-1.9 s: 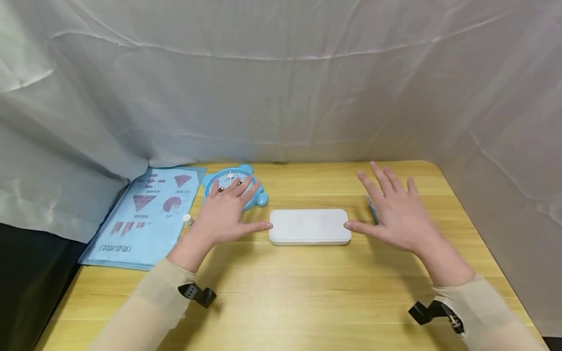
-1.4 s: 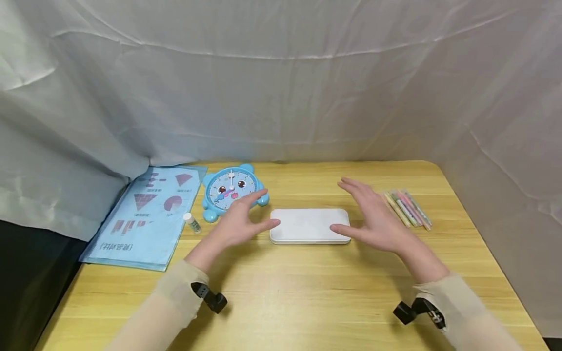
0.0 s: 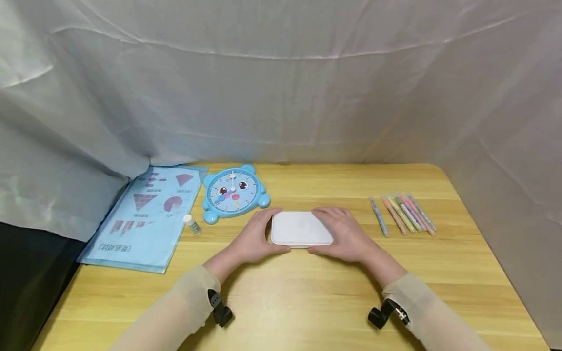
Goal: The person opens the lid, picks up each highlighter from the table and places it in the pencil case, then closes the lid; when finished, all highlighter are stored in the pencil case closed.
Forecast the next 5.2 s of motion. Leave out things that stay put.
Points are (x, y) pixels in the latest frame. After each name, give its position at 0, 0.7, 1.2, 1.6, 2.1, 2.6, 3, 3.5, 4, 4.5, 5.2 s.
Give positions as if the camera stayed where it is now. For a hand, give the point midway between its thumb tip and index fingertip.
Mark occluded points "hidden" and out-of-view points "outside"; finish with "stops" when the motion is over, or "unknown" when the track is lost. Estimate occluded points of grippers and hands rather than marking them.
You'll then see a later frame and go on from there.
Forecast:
right hand: (312, 230) (311, 230) (313, 224) (318, 218) (328, 205) (336, 194) (338, 190) stops

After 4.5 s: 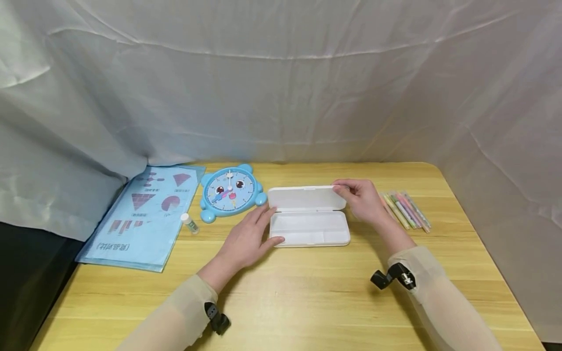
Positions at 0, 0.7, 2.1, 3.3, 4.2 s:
blue highlighter: (373, 212) (373, 212) (373, 212) (373, 211) (355, 193)
right hand: (334, 187) (334, 186) (379, 214) (381, 221) (367, 202)

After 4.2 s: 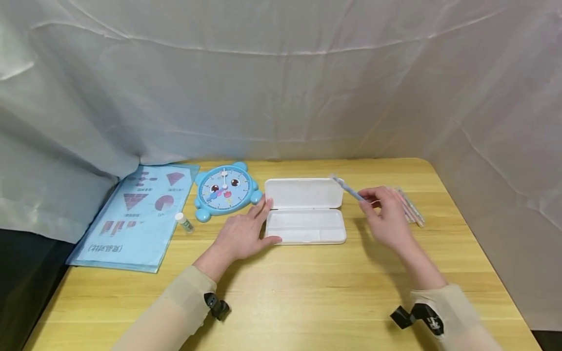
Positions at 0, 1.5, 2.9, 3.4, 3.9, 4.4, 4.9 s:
blue highlighter: (350, 190) (300, 226) stops
orange highlighter: (384, 208) (384, 208) (384, 208) (383, 207) (379, 206) (371, 186) (332, 184)
right hand: (362, 199) (313, 221) (391, 214) (389, 219) (389, 213) (385, 195) (352, 192)

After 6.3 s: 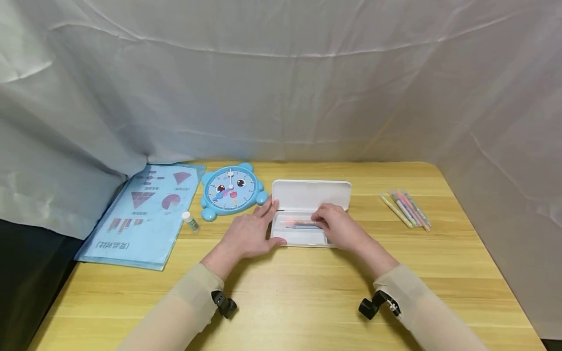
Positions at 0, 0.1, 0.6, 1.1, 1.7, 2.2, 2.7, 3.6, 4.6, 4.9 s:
yellow highlighter: (397, 212) (397, 212) (397, 212) (397, 212) (397, 212) (396, 209) (393, 210) (378, 183) (316, 208) (302, 214)
right hand: (315, 222) (316, 223) (332, 213) (379, 203) (407, 214) (402, 221) (401, 220) (390, 195) (327, 212) (318, 217)

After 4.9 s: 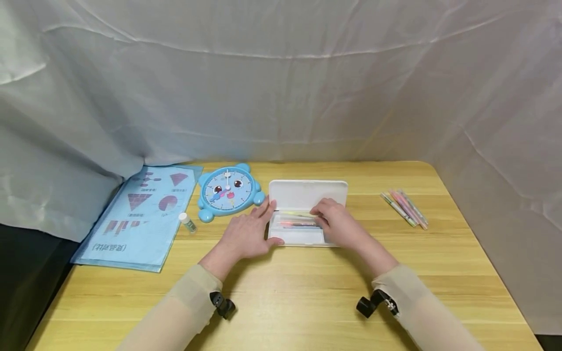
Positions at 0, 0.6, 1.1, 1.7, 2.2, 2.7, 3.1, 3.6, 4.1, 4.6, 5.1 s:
green highlighter: (399, 210) (399, 210) (399, 210) (399, 210) (399, 210) (401, 210) (395, 209) (396, 189) (377, 174) (337, 180) (308, 199)
right hand: (315, 217) (312, 221) (322, 214) (378, 207) (410, 215) (410, 221) (412, 218) (412, 202) (395, 189) (358, 191) (328, 204)

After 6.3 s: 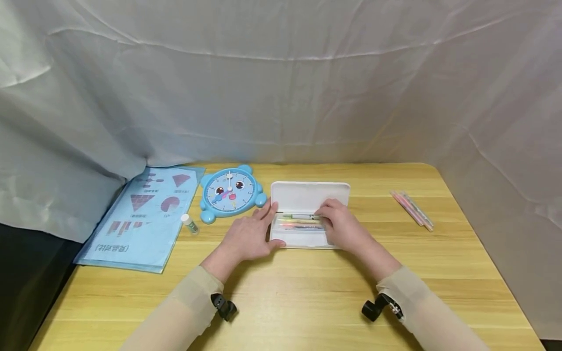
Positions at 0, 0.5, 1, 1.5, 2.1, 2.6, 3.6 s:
pink highlighter: (408, 209) (408, 209) (408, 209) (408, 209) (407, 208) (401, 207) (373, 181)
right hand: (320, 217) (363, 208) (409, 212) (421, 221) (415, 222) (415, 216) (388, 196)

